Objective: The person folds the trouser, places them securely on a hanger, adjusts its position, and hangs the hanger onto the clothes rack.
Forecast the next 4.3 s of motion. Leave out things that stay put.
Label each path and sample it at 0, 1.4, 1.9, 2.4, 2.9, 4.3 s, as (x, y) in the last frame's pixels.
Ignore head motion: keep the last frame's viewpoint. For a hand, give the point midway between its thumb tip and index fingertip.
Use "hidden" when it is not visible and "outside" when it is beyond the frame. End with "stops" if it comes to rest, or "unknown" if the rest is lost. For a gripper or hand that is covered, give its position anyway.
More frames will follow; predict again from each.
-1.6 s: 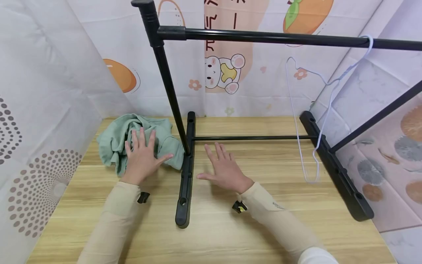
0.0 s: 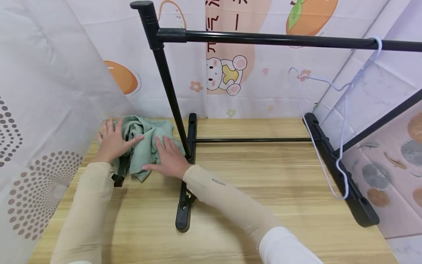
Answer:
light green trousers: (144, 145) (143, 143) (145, 146) (142, 147) (141, 149) (173, 182)
left hand: (128, 126) (140, 141) (134, 143) (130, 142) (128, 141) (166, 173)
right hand: (146, 151) (160, 148) (159, 149) (153, 145) (154, 147) (200, 177)

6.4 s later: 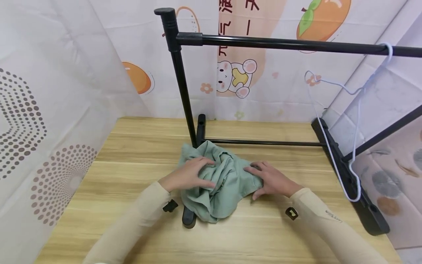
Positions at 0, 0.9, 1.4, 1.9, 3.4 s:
left hand: (213, 175) (184, 163) (179, 173) (149, 159) (95, 158)
right hand: (248, 184) (252, 171) (258, 173) (284, 176) (320, 179)

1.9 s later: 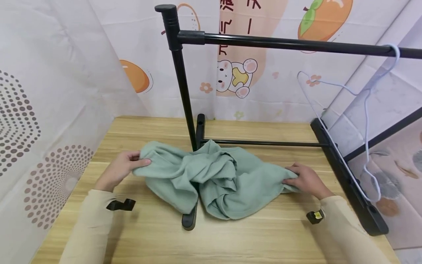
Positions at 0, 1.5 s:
left hand: (147, 160) (91, 159)
right hand: (284, 177) (320, 180)

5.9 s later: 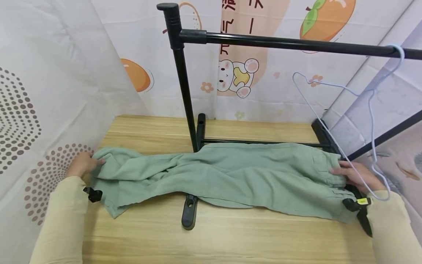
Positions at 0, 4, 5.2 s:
light green trousers: (223, 176) (230, 186) (231, 187)
left hand: (91, 159) (89, 163) (114, 150)
right hand: (337, 165) (346, 188) (215, 149)

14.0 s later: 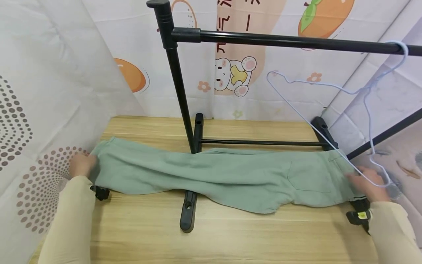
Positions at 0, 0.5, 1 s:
left hand: (83, 159) (80, 170) (78, 173)
right hand: (355, 173) (365, 191) (355, 192)

